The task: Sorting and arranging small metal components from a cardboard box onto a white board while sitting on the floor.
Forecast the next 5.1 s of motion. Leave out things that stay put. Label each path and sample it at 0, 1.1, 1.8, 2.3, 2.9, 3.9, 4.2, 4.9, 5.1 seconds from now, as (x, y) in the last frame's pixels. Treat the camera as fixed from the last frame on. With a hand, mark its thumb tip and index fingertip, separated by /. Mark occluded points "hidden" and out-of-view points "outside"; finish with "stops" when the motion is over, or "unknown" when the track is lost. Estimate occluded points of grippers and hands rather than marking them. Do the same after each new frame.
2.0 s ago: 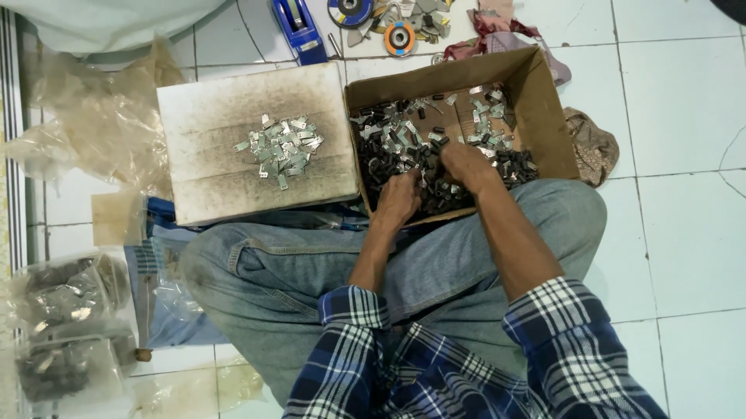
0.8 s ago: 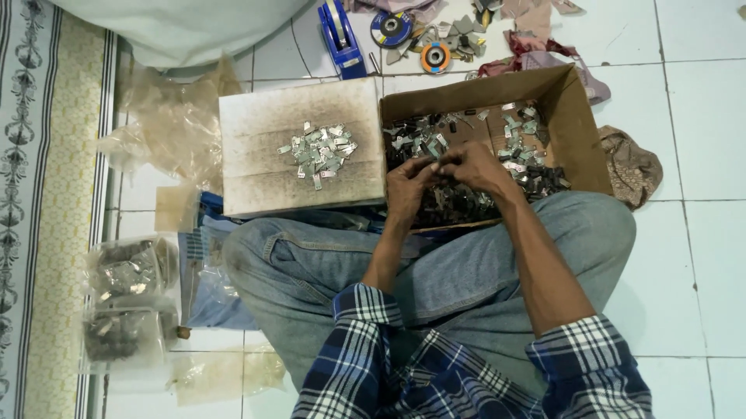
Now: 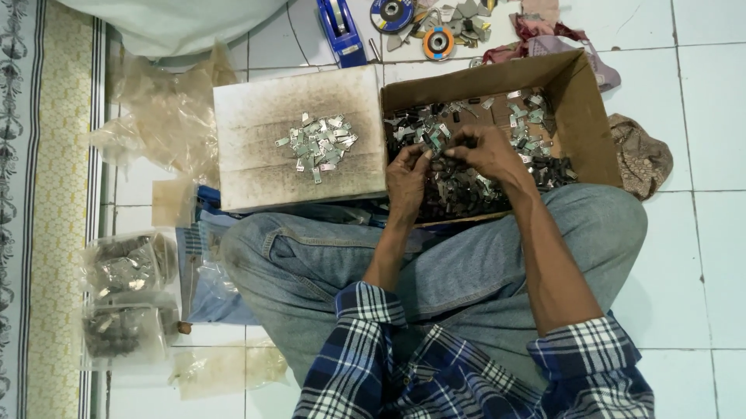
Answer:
left hand: (429, 152)/(427, 147) (431, 172)/(434, 173) (440, 184)/(442, 184) (439, 174)/(444, 186) (433, 178)/(434, 177) (437, 176)/(439, 180) (436, 171)/(438, 178) (433, 177)/(434, 181) (430, 177)/(434, 178)
right hand: (448, 158)/(450, 148) (464, 181)/(453, 175) (446, 136)/(447, 124) (460, 144)/(471, 142) (450, 148)/(463, 143) (450, 129)/(437, 124) (442, 124)/(435, 128) (442, 151)/(452, 157) (440, 150)/(452, 155)

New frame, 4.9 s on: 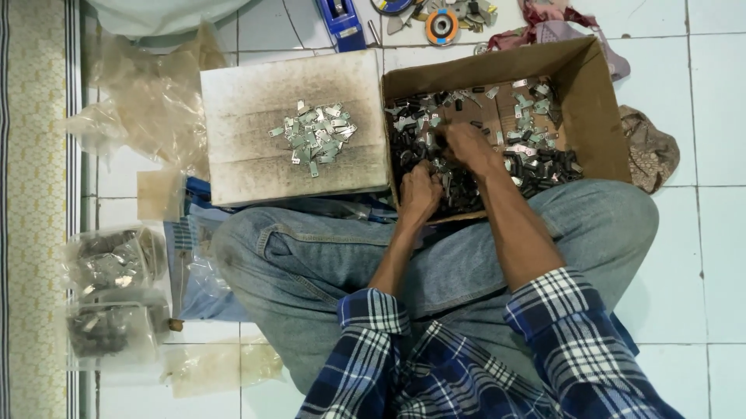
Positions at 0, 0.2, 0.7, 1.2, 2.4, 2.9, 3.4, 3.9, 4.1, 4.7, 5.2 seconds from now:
small flat silver metal pieces: hidden hidden (424, 144) (425, 143) (307, 165) hidden hidden hidden hidden hidden hidden
small flat silver metal pieces: hidden hidden (442, 148) (442, 144) (323, 160) hidden hidden hidden hidden hidden hidden
left hand: (433, 177)/(434, 180) (431, 177)/(434, 178) (423, 148)/(425, 147) (427, 145)/(426, 142) (310, 163)/(305, 162) (278, 149)/(271, 137) (279, 153)/(260, 136) (288, 155)/(259, 136) (295, 161)/(265, 145) (458, 162)/(467, 154) (494, 189)/(495, 181)
right hand: (442, 148)/(452, 154) (440, 146)/(452, 151) (439, 153)/(444, 141) (440, 146)/(445, 142) (324, 161)/(325, 156) (301, 143)/(301, 127) (302, 148)/(327, 111) (292, 145)/(326, 96) (303, 148)/(330, 98) (550, 127)/(541, 130) (537, 161)/(533, 146)

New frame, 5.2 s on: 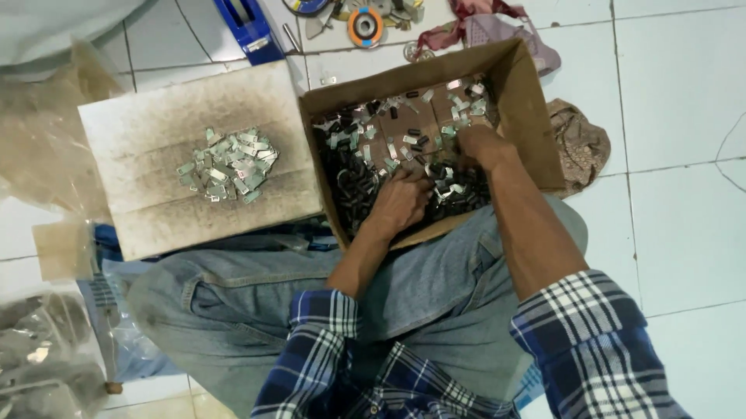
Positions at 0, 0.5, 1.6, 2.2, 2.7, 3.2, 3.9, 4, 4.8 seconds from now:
small flat silver metal pieces: hidden hidden hidden hidden (406, 152) (399, 153) (398, 157) (394, 164) hidden
left hand: (430, 200)/(430, 191) (421, 206)/(420, 205) (414, 204)/(424, 200) (405, 178)/(413, 177) (400, 154)/(404, 153) (403, 159)/(401, 151) (397, 163)/(394, 150) (396, 171)/(392, 157) (238, 165)/(220, 142)
right hand: (470, 164)/(466, 148) (442, 200)/(437, 192) (463, 179)/(469, 175) (438, 174)/(437, 168) (423, 165)/(417, 156) (427, 159)/(418, 153) (408, 157)/(407, 153) (405, 166)/(401, 160) (253, 158)/(241, 129)

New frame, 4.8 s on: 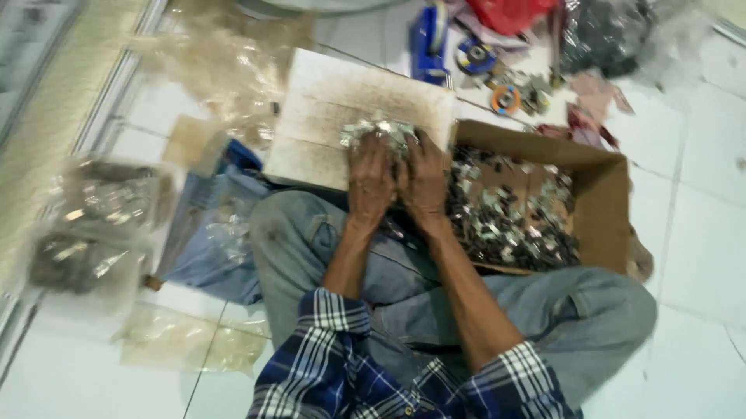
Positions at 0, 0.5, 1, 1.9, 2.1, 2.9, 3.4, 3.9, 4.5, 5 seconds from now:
small flat silver metal pieces: hidden hidden hidden hidden hidden (479, 222) (495, 231) (501, 223) (498, 216) (496, 211)
left hand: (388, 160)/(388, 136) (387, 158)/(362, 136) (478, 230)/(493, 212) (493, 245)/(494, 238) (481, 218)/(486, 208) (487, 223)/(484, 214) (502, 239)/(498, 229) (503, 225)/(501, 221) (500, 220)/(499, 218) (499, 216)/(497, 214)
right hand: (400, 160)/(406, 134) (392, 170)/(411, 137) (520, 228)/(523, 224) (479, 254)/(485, 244) (483, 243)/(474, 228) (497, 243)/(495, 233) (507, 228)/(506, 225) (517, 225)/(516, 217) (506, 220)/(507, 215) (493, 217)/(494, 210)

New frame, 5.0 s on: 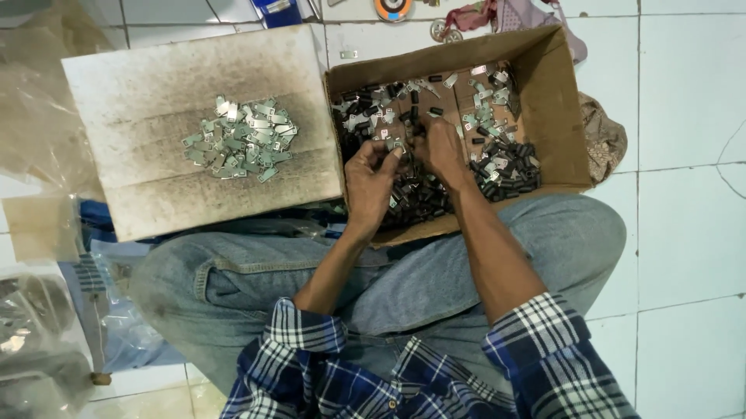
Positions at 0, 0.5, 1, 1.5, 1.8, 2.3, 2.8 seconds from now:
right hand: (416, 137)/(416, 126) (425, 125)/(425, 125) (424, 151)/(428, 156) (418, 190)/(411, 165) (410, 191)/(407, 177) (415, 146)/(424, 139) (426, 137)/(428, 132)

